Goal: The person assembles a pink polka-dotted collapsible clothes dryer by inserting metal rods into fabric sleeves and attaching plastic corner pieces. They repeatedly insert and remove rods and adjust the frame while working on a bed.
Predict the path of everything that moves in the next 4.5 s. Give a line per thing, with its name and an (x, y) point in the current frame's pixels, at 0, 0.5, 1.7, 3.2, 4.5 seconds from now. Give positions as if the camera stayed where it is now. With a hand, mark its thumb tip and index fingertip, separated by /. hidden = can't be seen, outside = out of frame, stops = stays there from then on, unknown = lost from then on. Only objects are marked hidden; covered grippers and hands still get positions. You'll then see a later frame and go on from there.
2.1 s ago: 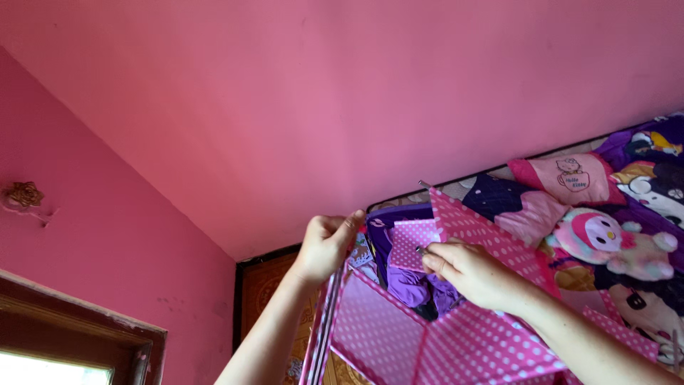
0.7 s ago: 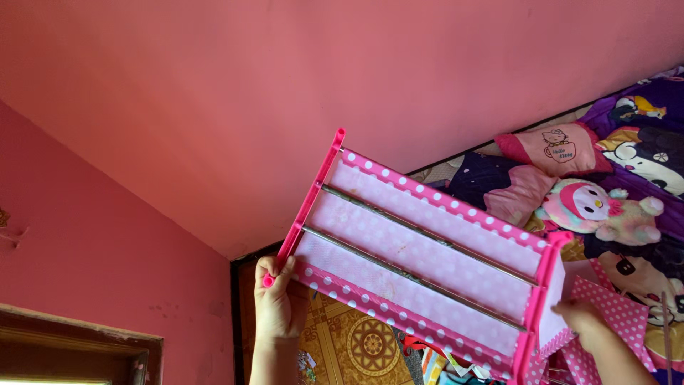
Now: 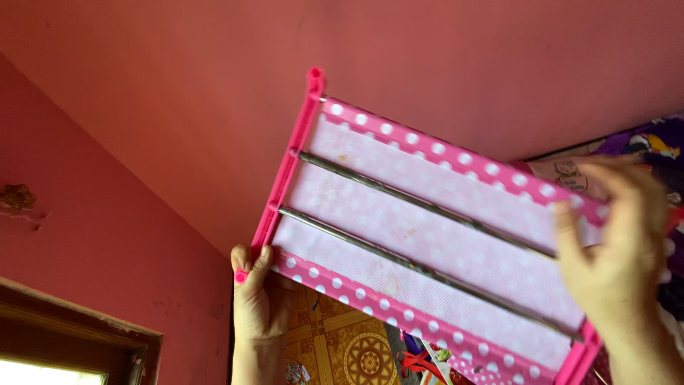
pink polka-dot shelf panel with metal rods and plastic ends: (427, 244) (411, 247) (426, 290) (457, 333) outside
left hand: (261, 249)/(248, 266) (257, 256)/(245, 273) (316, 274)/(307, 247) (411, 279)/(408, 265) outside
right hand: (565, 203)/(590, 176) (483, 228)/(497, 167) (442, 181)/(439, 164) (424, 273)/(434, 257) outside

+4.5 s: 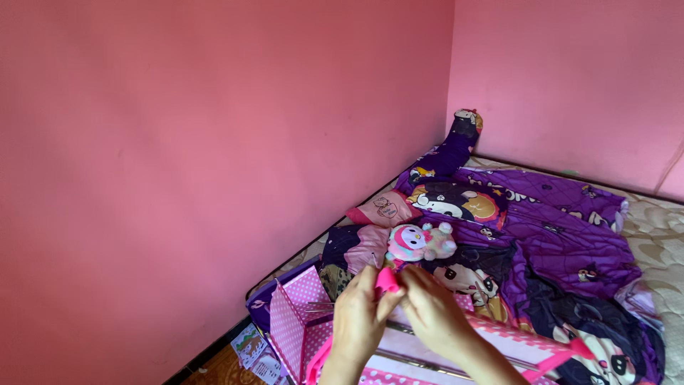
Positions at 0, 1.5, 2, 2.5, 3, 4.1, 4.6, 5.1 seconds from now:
pink polka-dot shelf panel with metal rods and plastic ends: (449, 353) outside outside outside outside outside outside (414, 375)
left hand: (405, 289)/(378, 283) (384, 338)/(361, 331) (395, 329)/(372, 335) (406, 303)/(385, 310) (412, 297)/(391, 302) (443, 310)/(408, 296) (439, 310)/(418, 301) (329, 301)/(285, 286)
right hand: (400, 294)/(398, 277) (374, 351)/(369, 341) (383, 345)/(381, 339) (397, 321)/(391, 307) (404, 314)/(400, 301) (418, 317)/(411, 302) (422, 321)/(419, 310) (474, 282)/(460, 286)

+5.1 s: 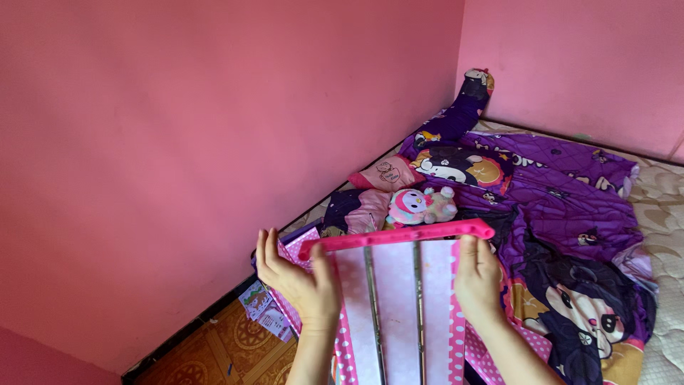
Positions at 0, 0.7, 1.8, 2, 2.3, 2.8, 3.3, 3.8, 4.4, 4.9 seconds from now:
pink polka-dot shelf panel with metal rods and plastic ends: (398, 315) (384, 322) (358, 322) (336, 306) (360, 312) (358, 326) (351, 312) (335, 261) (331, 268) (298, 289)
left hand: (321, 244)/(279, 227) (363, 243)/(360, 240) (374, 256)/(358, 257) (374, 264)/(360, 261) (377, 256)/(360, 256) (379, 247)/(364, 252) (381, 239)/(376, 245) (296, 229)/(293, 241) (313, 253)/(279, 228) (352, 308)/(335, 261)
right hand: (468, 237)/(455, 241) (372, 247)/(388, 209) (361, 237)/(381, 241) (362, 251)/(377, 245) (362, 243)/(382, 241) (393, 206)/(385, 231) (389, 217)/(384, 240) (403, 280)/(413, 282) (389, 301)/(397, 297) (348, 252)/(364, 218)

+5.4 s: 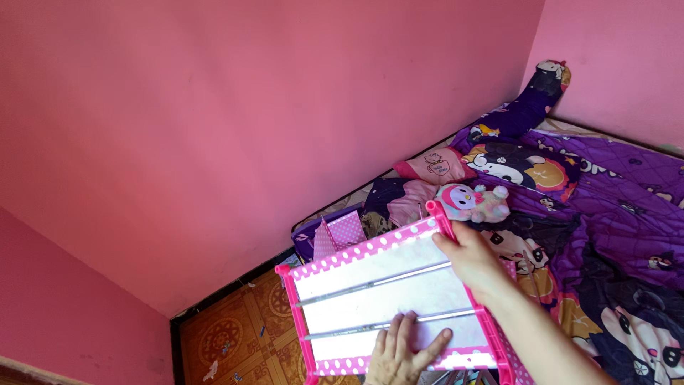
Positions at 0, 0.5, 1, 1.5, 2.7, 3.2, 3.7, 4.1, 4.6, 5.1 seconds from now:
pink polka-dot shelf panel with metal rods and plastic ends: (387, 302) (398, 302) (426, 326) (442, 331) (438, 325) (482, 326) (488, 330) (428, 302) (432, 301) (468, 344)
left hand: (419, 343)/(448, 330) (407, 238)/(393, 216) (420, 244)/(410, 234) (426, 250)/(419, 241) (416, 226)/(414, 227) (407, 225)/(410, 226) (415, 222)/(417, 230) (360, 226)/(367, 228) (368, 262)/(362, 284) (433, 232)/(413, 236)
right hand: (434, 237)/(431, 230) (423, 239)/(424, 218) (421, 234)/(428, 211) (420, 237)/(427, 210) (435, 227)/(444, 205) (418, 221)/(430, 197) (428, 221)/(442, 205) (453, 215)/(482, 194) (457, 222)/(462, 227) (432, 258)/(434, 243)

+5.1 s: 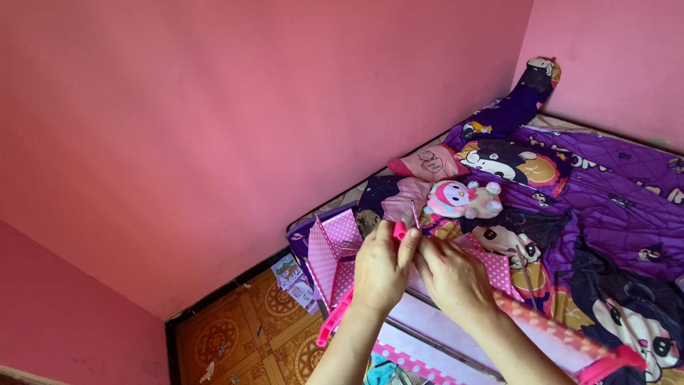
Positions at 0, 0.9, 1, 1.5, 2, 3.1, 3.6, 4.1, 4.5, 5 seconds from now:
pink polka-dot shelf panel with metal rods and plastic ends: (454, 340) (466, 377) (467, 368) (505, 354) (496, 348) (550, 362) (491, 329) (386, 274) (339, 251) (334, 256)
left hand: (417, 231)/(399, 236) (386, 289)/(376, 294) (384, 288)/(374, 292) (394, 253)/(386, 261) (414, 243)/(400, 248) (463, 242)/(450, 246) (424, 229)/(422, 237) (345, 207)/(368, 230) (330, 187)/(334, 203) (284, 173)/(294, 204)
right hand: (418, 257)/(420, 242) (388, 314)/(386, 306) (385, 309)/(384, 304) (403, 283)/(402, 276) (416, 269)/(416, 263) (467, 273)/(469, 266) (429, 254)/(427, 246) (378, 230)/(375, 223) (346, 219)/(347, 214) (325, 217)/(342, 220)

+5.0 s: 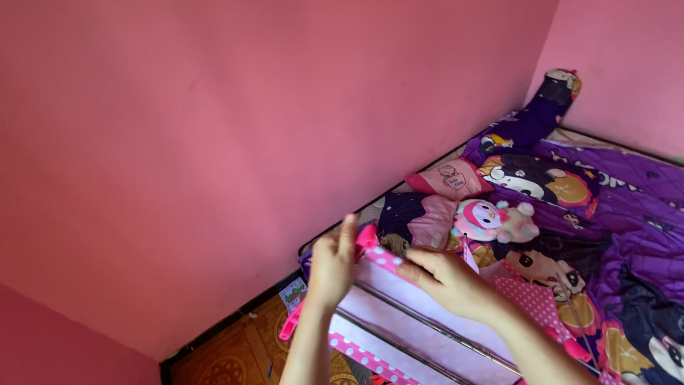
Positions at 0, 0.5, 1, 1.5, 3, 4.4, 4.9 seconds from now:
pink polka-dot shelf panel with metal rods and plastic ends: (417, 326) (390, 281) (378, 286) (362, 294) (379, 315) (385, 319) (352, 337)
left hand: (348, 216)/(356, 253) (274, 238)/(258, 233) (343, 267)/(335, 264) (299, 285)/(294, 278) (406, 257)/(388, 254) (402, 260)/(392, 255) (416, 292)/(396, 278)
right hand: (398, 271)/(416, 273) (393, 265)/(395, 253) (410, 229)/(398, 212) (466, 208)/(453, 201) (412, 253)/(413, 247) (399, 256)/(404, 247) (417, 254)/(420, 273)

